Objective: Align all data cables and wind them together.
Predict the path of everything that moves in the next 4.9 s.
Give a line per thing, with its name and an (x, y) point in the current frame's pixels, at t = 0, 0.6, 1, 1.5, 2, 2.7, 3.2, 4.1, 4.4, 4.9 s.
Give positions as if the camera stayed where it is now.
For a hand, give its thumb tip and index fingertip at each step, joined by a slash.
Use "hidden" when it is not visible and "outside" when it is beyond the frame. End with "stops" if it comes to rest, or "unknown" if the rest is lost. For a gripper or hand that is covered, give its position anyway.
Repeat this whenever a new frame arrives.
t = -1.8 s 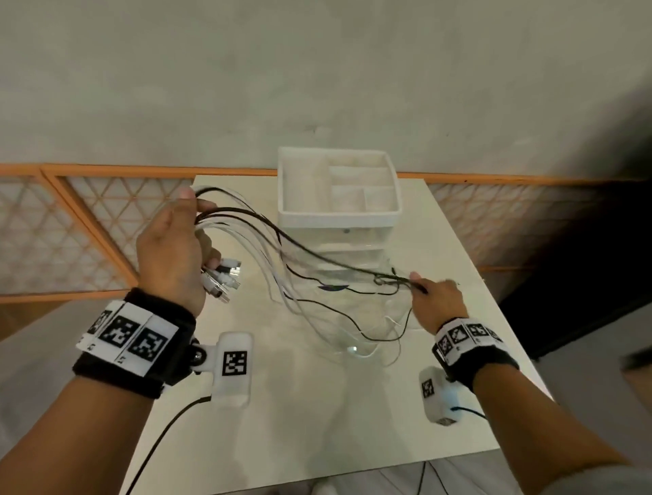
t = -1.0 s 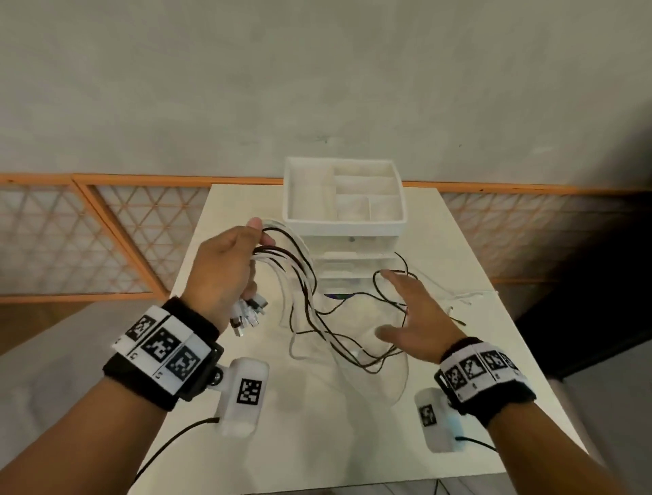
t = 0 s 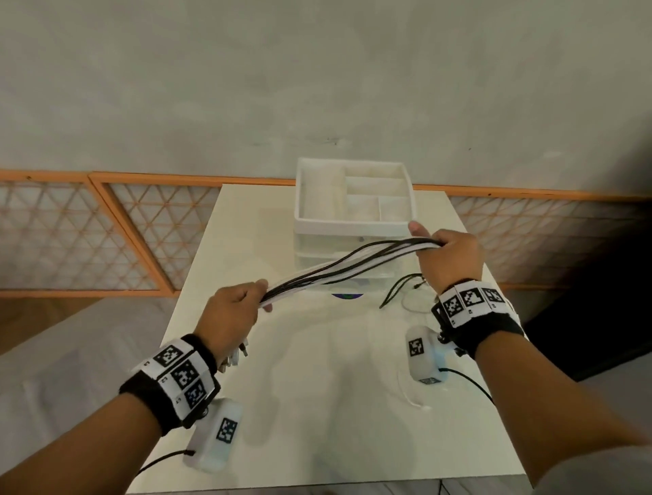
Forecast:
bundle of black and white data cables: (351, 263) (366, 259) (358, 205) (333, 222) (340, 196) (341, 220) (323, 222) (346, 232) (334, 227) (335, 240)
left hand: (262, 276)/(267, 310) (379, 208)/(393, 257) (341, 158)/(316, 209) (278, 181)/(260, 230) (282, 162)/(268, 206) (325, 165)/(308, 216) (286, 154)/(277, 205) (334, 173)/(285, 207) (313, 158)/(262, 197) (313, 167)/(272, 214)
right hand: (412, 224)/(432, 264) (373, 226)/(388, 250) (384, 285)/(398, 290) (428, 267)/(439, 269) (428, 265)/(437, 274) (344, 272)/(344, 274) (389, 264)/(409, 274) (356, 244)/(355, 224) (365, 306)/(370, 322) (416, 300)/(422, 249)

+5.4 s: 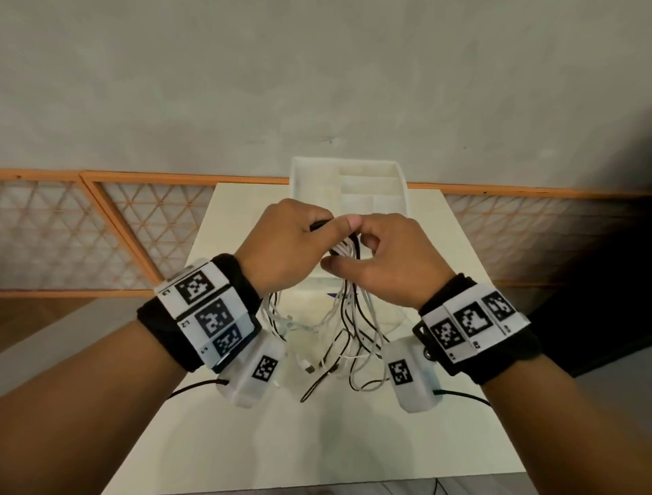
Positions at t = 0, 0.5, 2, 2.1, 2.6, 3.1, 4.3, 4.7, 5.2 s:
bundle of black and white data cables: (346, 255) (374, 240) (370, 324) (365, 318) (353, 373) (349, 342) (334, 343) stops
left hand: (357, 214)/(312, 251) (336, 234)/(318, 281) (340, 287)/(313, 318) (356, 305)/(317, 322) (313, 369)/(301, 386) (324, 349)/(329, 352) (311, 287)/(345, 315) (320, 297)/(342, 329) (311, 294)/(332, 323)
right hand: (326, 259)/(338, 254) (421, 240)/(423, 253) (391, 327)/(387, 279) (353, 345)/(351, 299) (350, 383)/(360, 373) (355, 348)/(343, 338) (355, 346)/(346, 324) (336, 352)/(331, 325) (310, 382)/(317, 317)

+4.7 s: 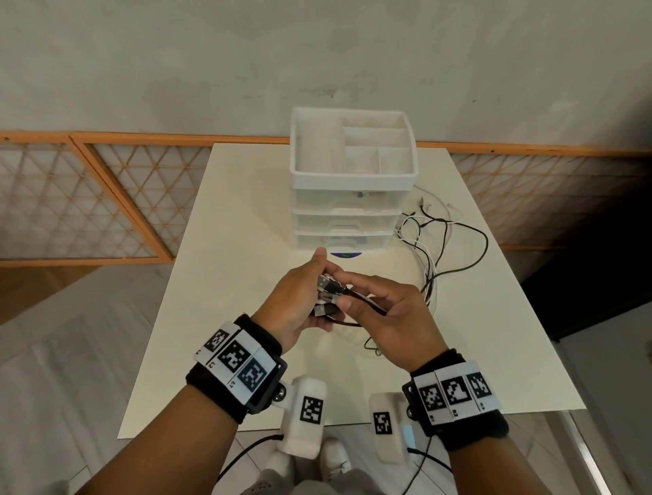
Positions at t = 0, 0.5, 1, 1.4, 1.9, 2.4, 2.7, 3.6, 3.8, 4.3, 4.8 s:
bundle of black and white data cables: (341, 296) (341, 294) (349, 292) (331, 292) (329, 297) (344, 292) (343, 293) (363, 278) (351, 270) (351, 214) (316, 236)
left hand: (326, 247)/(348, 278) (316, 244)/(338, 273) (346, 271)/(338, 283) (319, 263)/(332, 282) (309, 264)/(330, 277) (332, 256)/(333, 287) (333, 252)/(339, 291) (362, 237)/(361, 281) (353, 236)/(336, 283) (296, 200)/(315, 224) (339, 218)/(332, 248)
right hand: (342, 300)/(337, 274) (318, 327)/(323, 266) (330, 303)/(334, 271) (351, 290)/(335, 275) (347, 296)/(329, 272) (343, 294)/(348, 292) (337, 297)/(346, 300) (341, 279)/(334, 263) (362, 271)/(349, 250) (394, 253)/(376, 248) (335, 280)/(321, 253)

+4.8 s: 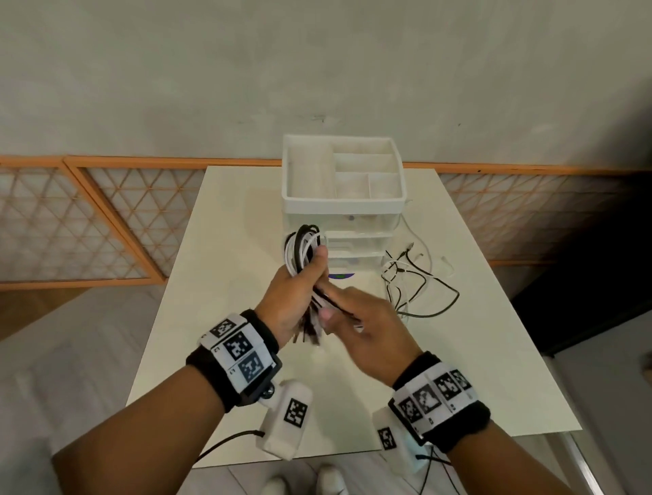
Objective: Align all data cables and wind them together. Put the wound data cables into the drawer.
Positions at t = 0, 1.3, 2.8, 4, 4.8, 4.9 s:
bundle of black and white data cables: (308, 263) (298, 261) (314, 247) (298, 215) (340, 281) (348, 279)
left hand: (330, 246)/(324, 275) (330, 240)/(312, 265) (365, 240)/(346, 253) (329, 217)/(332, 205) (359, 293)/(346, 303) (366, 298)/(352, 299)
right hand: (326, 308)/(312, 281) (315, 346)/(326, 329) (336, 270)/(320, 238) (310, 295)/(329, 313) (347, 288)/(366, 300) (357, 287)/(369, 294)

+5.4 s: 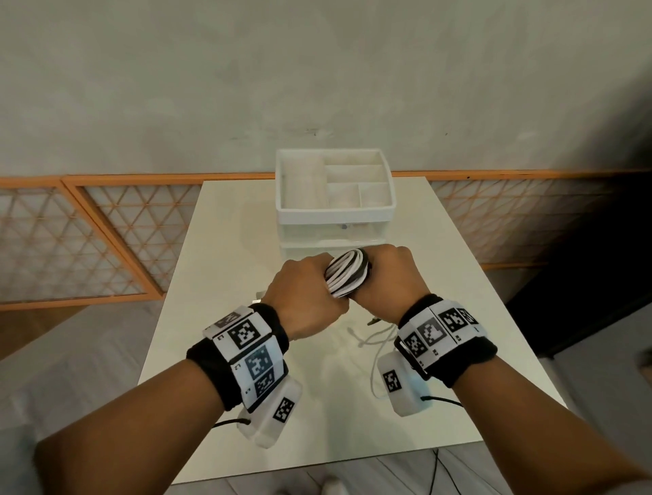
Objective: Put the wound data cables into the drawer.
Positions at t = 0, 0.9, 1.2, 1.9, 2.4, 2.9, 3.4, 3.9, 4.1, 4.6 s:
bundle of black and white data cables: (346, 276) (310, 262) (291, 261) (285, 246) (341, 280) (313, 263) (318, 260) (328, 261) (327, 256) (325, 261)
left hand: (347, 296)/(343, 286) (354, 246)/(335, 257) (326, 249)/(321, 260) (314, 249)/(316, 255) (355, 314)/(355, 285) (339, 269)/(330, 268) (350, 255)/(352, 263) (358, 279)/(355, 251) (357, 274)/(353, 248) (363, 276)/(349, 263)
right hand: (345, 275)/(362, 285) (333, 272)/(319, 270) (309, 294)/(304, 261) (329, 319)/(333, 326) (340, 292)/(343, 261) (360, 271)/(356, 293) (340, 260)/(339, 259) (343, 266)/(348, 255) (344, 264)/(351, 256) (342, 264)/(344, 267)

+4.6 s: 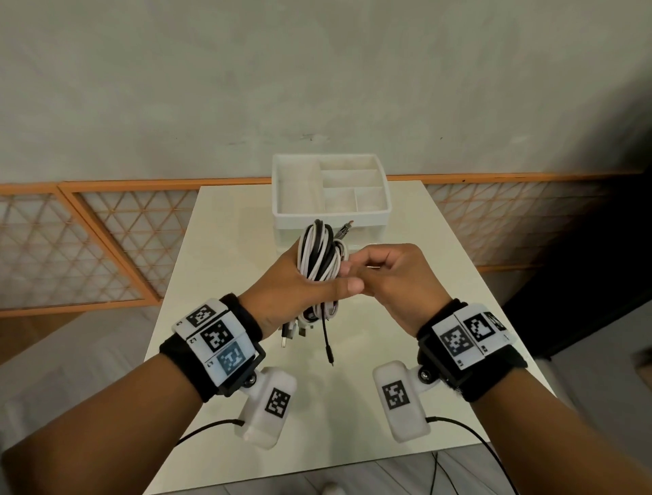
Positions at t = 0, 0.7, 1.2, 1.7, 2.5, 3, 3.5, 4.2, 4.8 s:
bundle of black and white data cables: (321, 265) (308, 268) (307, 265) (314, 271) (332, 254) (334, 250) (320, 242) (365, 247) (366, 232)
clear plastic drawer: (346, 258) (346, 258) (346, 258) (346, 258) (346, 258) (346, 258) (346, 258) (322, 231) (317, 251)
left hand: (358, 280)/(344, 267) (335, 259)/(343, 273) (336, 253)/(336, 263) (336, 283)/(343, 279) (352, 271)/(351, 256) (350, 257)/(351, 246) (341, 257)/(335, 245) (337, 257)/(334, 256) (339, 284)/(339, 283)
right hand: (338, 268)/(340, 271) (326, 282)/(328, 265) (327, 275)/(329, 289) (320, 297)/(349, 294) (322, 298)/(333, 234) (329, 278)/(340, 231) (319, 266)/(326, 234) (355, 270)/(368, 240) (357, 258)/(370, 224)

